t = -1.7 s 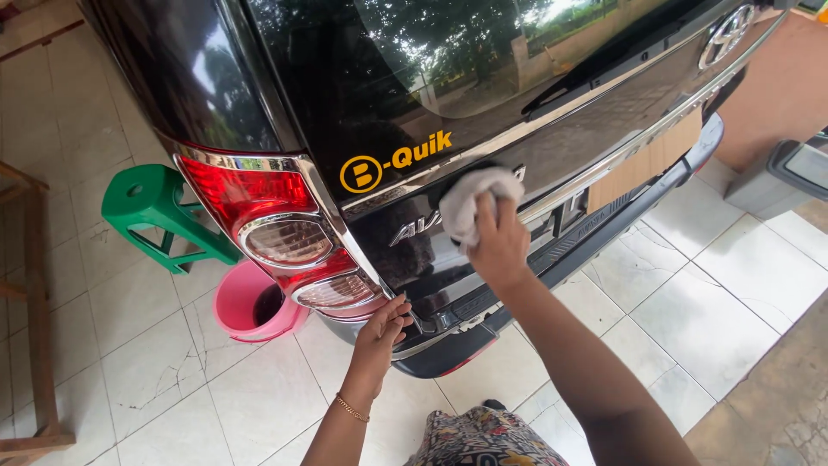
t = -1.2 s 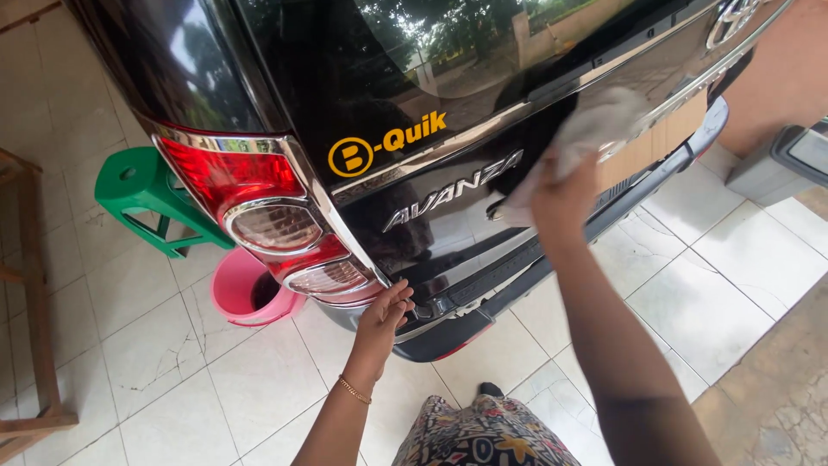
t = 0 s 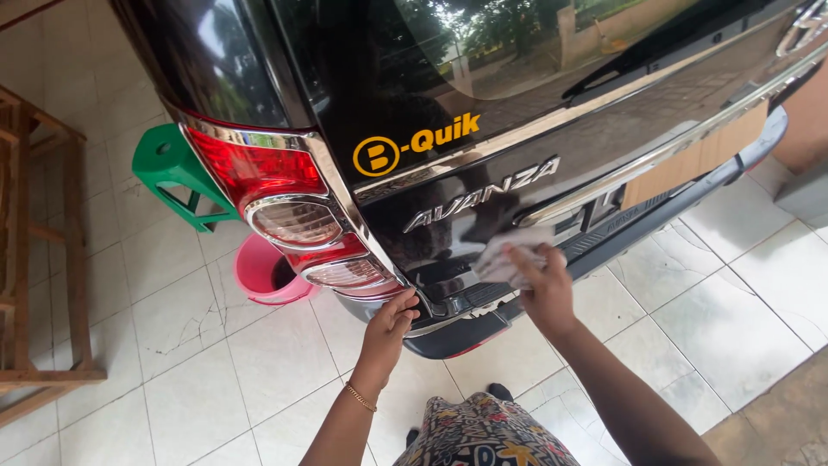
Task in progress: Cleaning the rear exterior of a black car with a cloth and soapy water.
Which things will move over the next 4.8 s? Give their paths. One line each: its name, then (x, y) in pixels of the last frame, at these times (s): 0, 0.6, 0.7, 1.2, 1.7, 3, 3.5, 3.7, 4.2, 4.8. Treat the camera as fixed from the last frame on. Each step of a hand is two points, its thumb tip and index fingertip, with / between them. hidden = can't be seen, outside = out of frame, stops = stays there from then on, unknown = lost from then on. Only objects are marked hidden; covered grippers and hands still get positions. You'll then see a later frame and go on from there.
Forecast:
light gray cleaning cloth: (510, 256) (488, 267) (512, 270) (453, 233) (502, 273) (472, 219) (467, 283) (503, 279) (546, 274) (531, 293)
left hand: (409, 314)/(413, 291) (405, 318)/(406, 297) (407, 320)/(408, 299) (420, 319)/(420, 298) (419, 330)/(415, 312) (411, 333)/(412, 316) (434, 328)/(433, 313) (443, 329)/(441, 314) (452, 330)/(449, 317) (460, 333)/(456, 319)
right hand: (521, 284)/(504, 247) (478, 286)/(456, 275) (497, 291)/(475, 280) (447, 258)/(427, 244) (494, 295)/(478, 286) (466, 245)/(461, 226) (465, 299)/(450, 295) (496, 301)/(488, 290) (530, 282)/(529, 268) (541, 314)/(528, 305)

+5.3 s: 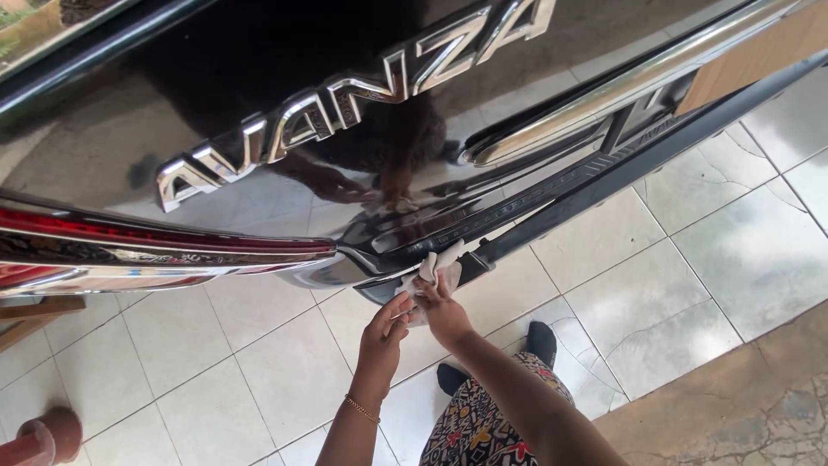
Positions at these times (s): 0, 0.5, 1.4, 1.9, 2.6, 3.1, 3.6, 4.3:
light gray cleaning cloth: (433, 276) (503, 253) (591, 216) (556, 239) (575, 220) (607, 189) (693, 148) (662, 177)
left hand: (405, 317)/(406, 295) (385, 330)/(387, 310) (414, 335)/(416, 313) (502, 303)/(500, 282) (579, 245)/(572, 225) (606, 225)/(597, 209) (622, 219)/(610, 203) (583, 217)/(578, 197)
right hand: (437, 303)/(423, 288) (477, 277)/(476, 258) (571, 238)/(580, 217) (575, 252)/(580, 234) (601, 232)/(591, 211) (598, 221)/(592, 188) (687, 158)/(693, 137) (662, 207)/(672, 186)

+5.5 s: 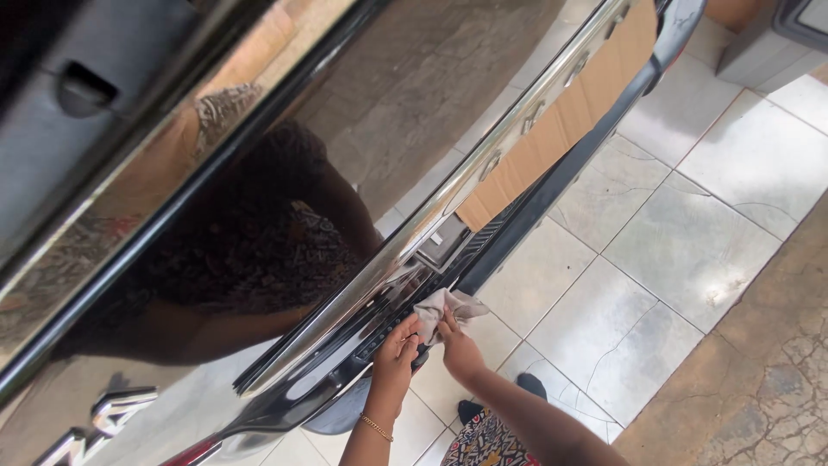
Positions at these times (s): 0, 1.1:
light gray cleaning cloth: (446, 311) (565, 175)
left hand: (415, 338)/(417, 316) (500, 262)/(496, 249)
right hand: (453, 339)/(441, 320) (556, 177)/(566, 147)

